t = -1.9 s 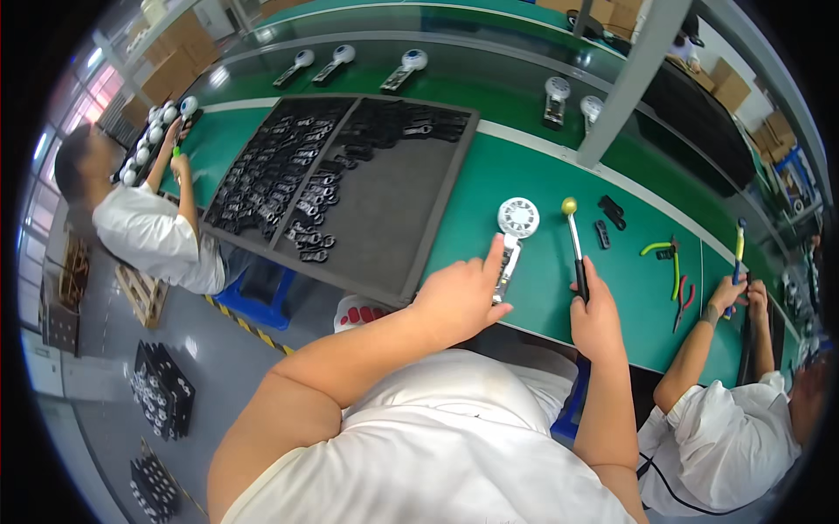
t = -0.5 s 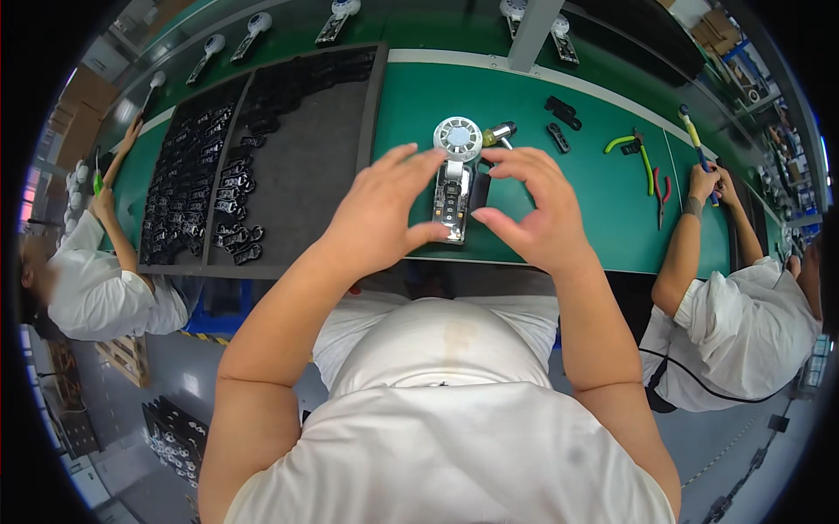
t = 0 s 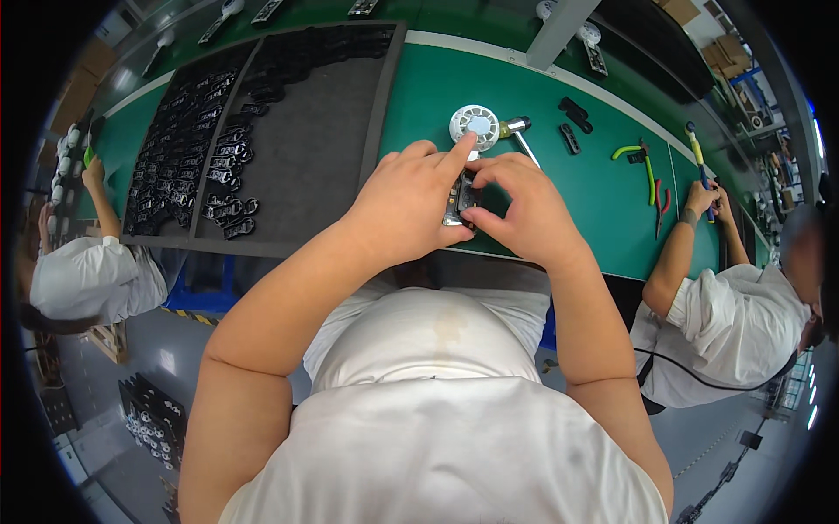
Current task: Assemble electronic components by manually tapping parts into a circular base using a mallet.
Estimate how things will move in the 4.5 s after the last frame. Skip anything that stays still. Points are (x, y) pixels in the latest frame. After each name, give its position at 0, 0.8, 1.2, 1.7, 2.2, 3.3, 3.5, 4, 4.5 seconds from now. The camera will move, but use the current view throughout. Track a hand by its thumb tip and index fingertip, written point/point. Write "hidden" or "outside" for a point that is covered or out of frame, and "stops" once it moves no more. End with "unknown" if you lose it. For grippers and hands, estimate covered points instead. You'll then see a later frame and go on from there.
yellow-headed mallet: (532, 160) (532, 160) (529, 227) (503, 224) (553, 209) (562, 201) stops
handheld fan with pale hub: (468, 160) (465, 165) (463, 161) (459, 162) (468, 166) (518, 185) (525, 184) (532, 183) (482, 48)
black plastic cover plate: (468, 196) (460, 185) (466, 184) (461, 182) (461, 184) (455, 183) (456, 181) (454, 185) (454, 63)
left hand: (450, 224)/(468, 142) (451, 260)/(469, 209) (452, 260)/(469, 210) (449, 258)/(468, 210) (453, 248)/(468, 198) (442, 231)/(450, 192) (447, 230)/(455, 190) (446, 230)/(465, 180) (454, 90)/(456, 62)
right hand: (476, 213)/(481, 190) (507, 195)/(509, 163) (534, 246)/(524, 215) (522, 245)/(505, 201) (554, 233)/(546, 195) (684, 425)/(671, 411) (686, 419)/(675, 400) (674, 422)/(661, 397) (527, 293)/(525, 240)

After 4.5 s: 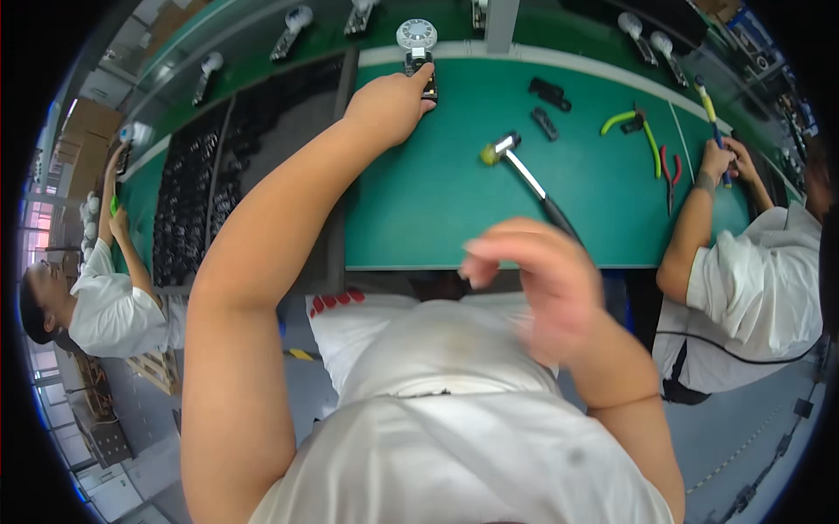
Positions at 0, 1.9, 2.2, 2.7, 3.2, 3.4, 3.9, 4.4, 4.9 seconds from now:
yellow-headed mallet: (541, 195) (541, 195) (541, 195) (541, 195) (541, 195) (541, 195) (541, 195) (541, 195) (550, 213)
handheld fan with pale hub: (418, 58) outside outside hidden hidden hidden hidden hidden hidden
handheld fan with blue hub: hidden (440, 199) (441, 189) (430, 179) (442, 189) stops
black plastic cover plate: hidden hidden (285, 157) (423, 218) (458, 214) (453, 214) (450, 215) (444, 210) (445, 209)
left hand: (426, 101)/(422, 72) (251, 149)/(248, 149) (283, 155)/(283, 156) (405, 214)/(418, 201) (438, 245)/(434, 180) (442, 248)/(437, 174) (442, 247)/(435, 176) (444, 265)/(444, 215) (446, 286)/(453, 240)
right hand: (484, 314)/(464, 261) (446, 273)/(431, 230) (443, 263)/(434, 220) (428, 253)/(430, 224) (469, 243)/(463, 212) (466, 241)/(459, 212) (462, 237)/(454, 210) (461, 237)/(450, 213) (559, 225)/(558, 206)

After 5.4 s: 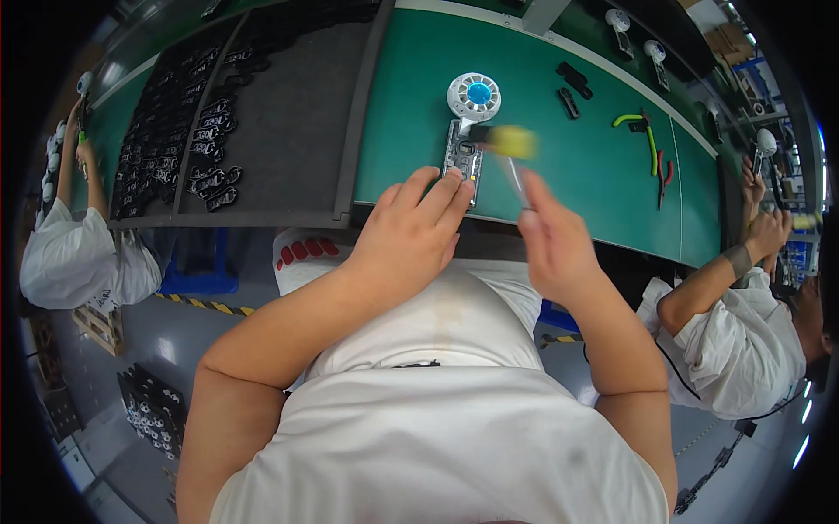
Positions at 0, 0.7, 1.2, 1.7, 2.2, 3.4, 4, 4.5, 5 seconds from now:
yellow-headed mallet: (527, 204) (542, 211) (516, 228) (578, 175) (575, 168) (546, 189) (573, 165) stops
handheld fan with blue hub: (467, 132) (469, 133) (468, 135) (470, 133) (480, 133) (472, 138) (488, 133) (492, 132) (499, 131)
black plastic cover plate: (464, 157) (465, 157) (465, 156) (473, 157) (496, 156) (464, 164) (491, 157) (495, 155) (501, 153)
left hand: (446, 233)/(470, 184) (446, 228)/(468, 180) (460, 204)/(471, 131) (452, 209)/(459, 163) (450, 206)/(456, 166) (462, 208)/(460, 145) (452, 209)/(458, 165) stops
right hand: (532, 222)/(521, 171) (539, 228)/(529, 188) (521, 250)/(506, 208) (568, 192)/(556, 155) (561, 178)/(550, 144) (551, 202)/(535, 163) (565, 180)/(555, 147) stops

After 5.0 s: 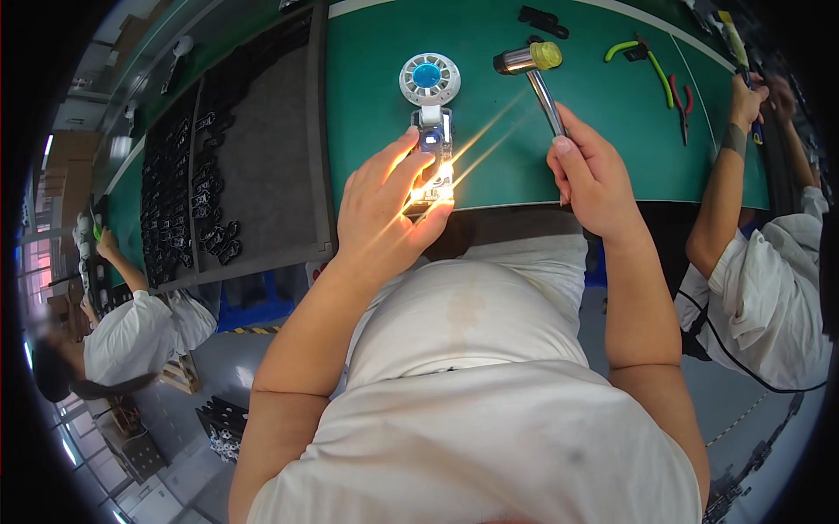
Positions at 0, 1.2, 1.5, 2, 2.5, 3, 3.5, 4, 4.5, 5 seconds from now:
yellow-headed mallet: (557, 128) (561, 129) (553, 136) (553, 140) (561, 135) (554, 110) (546, 116) stops
handheld fan with blue hub: (430, 121) (415, 123) (421, 100) outside outside outside outside hidden hidden hidden
handheld fan with blue hub: hidden hidden outside outside (378, 20) (416, 133) stops
black plastic cover plate: (430, 149) (418, 156) (422, 131) outside outside outside hidden hidden hidden hidden
black plastic cover plate: hidden hidden hidden hidden hidden hidden (212, 233) (366, 170) (442, 149) (424, 159)
left hand: (438, 205)/(428, 161) (447, 205)/(435, 161) (433, 193)/(426, 122) outside (384, 71)/(362, 34) (283, 197)/(274, 179) (220, 236)/(217, 224) (349, 176)/(379, 169) (425, 195)/(406, 123) (424, 206)/(401, 121)
right hand: (559, 145)/(540, 110) (561, 146)/(545, 108) (556, 155)/(538, 120) (547, 167)/(533, 123) (556, 163)/(550, 114) (570, 133)/(555, 101) (536, 161)/(521, 140) (385, 206)/(366, 160) (455, 179)/(444, 130) (441, 185)/(429, 153)

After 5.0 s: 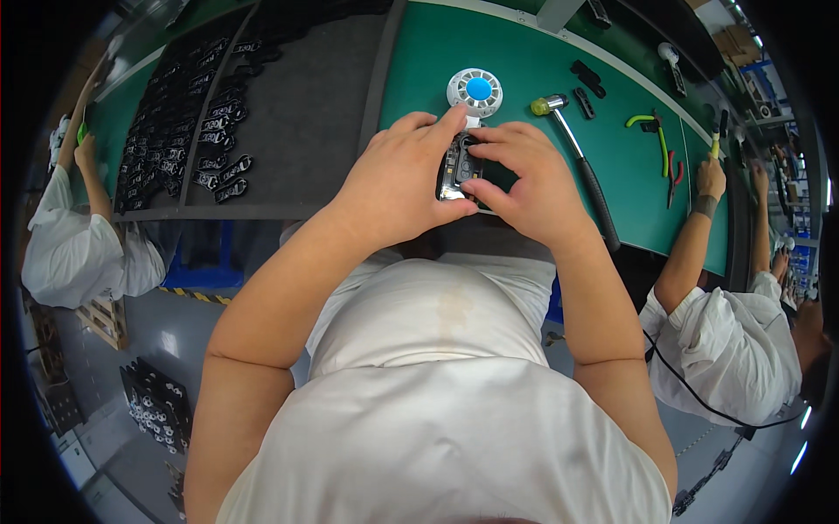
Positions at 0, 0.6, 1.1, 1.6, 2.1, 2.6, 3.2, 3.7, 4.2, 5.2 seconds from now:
yellow-headed mallet: (581, 157) (581, 157) (576, 151) (515, 200) (551, 193) (547, 191) (516, 180) (584, 161) (575, 165) (578, 178)
handheld fan with blue hub: (468, 128) (468, 130) (466, 129) (467, 129) (467, 130) (471, 132) (473, 134) (483, 127) (507, 130) (528, 45)
black plastic cover plate: (468, 159) (467, 156) (465, 152) (460, 154) (460, 155) (469, 158) (475, 160) (491, 150) (537, 152) (542, 69)
left hand: (453, 201)/(462, 117) (448, 227)/(464, 176) (454, 235)/(468, 180) (456, 231)/(471, 181) (452, 230)/(473, 180) (452, 233)/(473, 182) (457, 231)/(470, 183) (452, 215)/(469, 168) (439, 211)/(453, 168) (457, 100)/(464, 66)
right hand: (475, 186)/(476, 154) (477, 183)/(475, 154) (561, 165)/(568, 139) (523, 215)/(509, 184) (545, 214)/(532, 171) (545, 207)/(534, 167) (522, 195)/(505, 160) (574, 177)/(565, 143) (571, 177)/(561, 144) (562, 195)/(554, 159)

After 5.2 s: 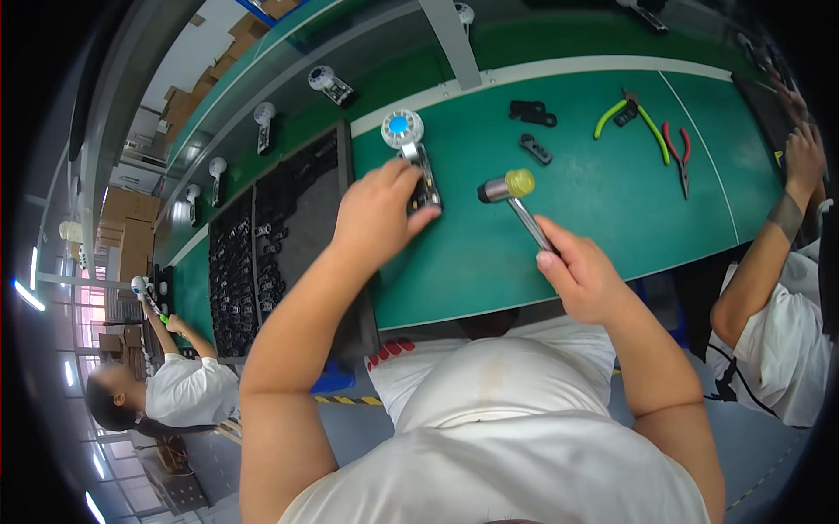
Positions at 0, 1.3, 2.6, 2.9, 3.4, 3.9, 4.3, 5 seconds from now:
yellow-headed mallet: (543, 242) (529, 211) (468, 254) (468, 254) (468, 254) (468, 254) (468, 254) (468, 314)
handheld fan with blue hub: (413, 155) (377, 61) hidden hidden hidden hidden hidden hidden
handheld fan with blue hub: (330, 86) (420, 248) (407, 262) (407, 262) (427, 243) (428, 239) stops
black plastic cover plate: (421, 183) (394, 67) hidden hidden hidden hidden hidden hidden
black plastic cover plate: hidden hidden (388, 270) (410, 265) (449, 264) (446, 261) stops
left hand: (427, 207)/(415, 175) (429, 298)/(418, 258) (371, 265)/(381, 264) (393, 263)/(401, 244) (449, 296)/(417, 226) (447, 294)/(421, 231) (453, 325)/(447, 285) (460, 325)/(451, 283)
right hand: (544, 261)/(524, 226) (543, 236)/(530, 196) (404, 301)/(385, 275) (426, 293)/(408, 268) (467, 279)/(450, 254) (459, 280)/(447, 255) (473, 268)/(454, 246) (522, 305)/(490, 265)

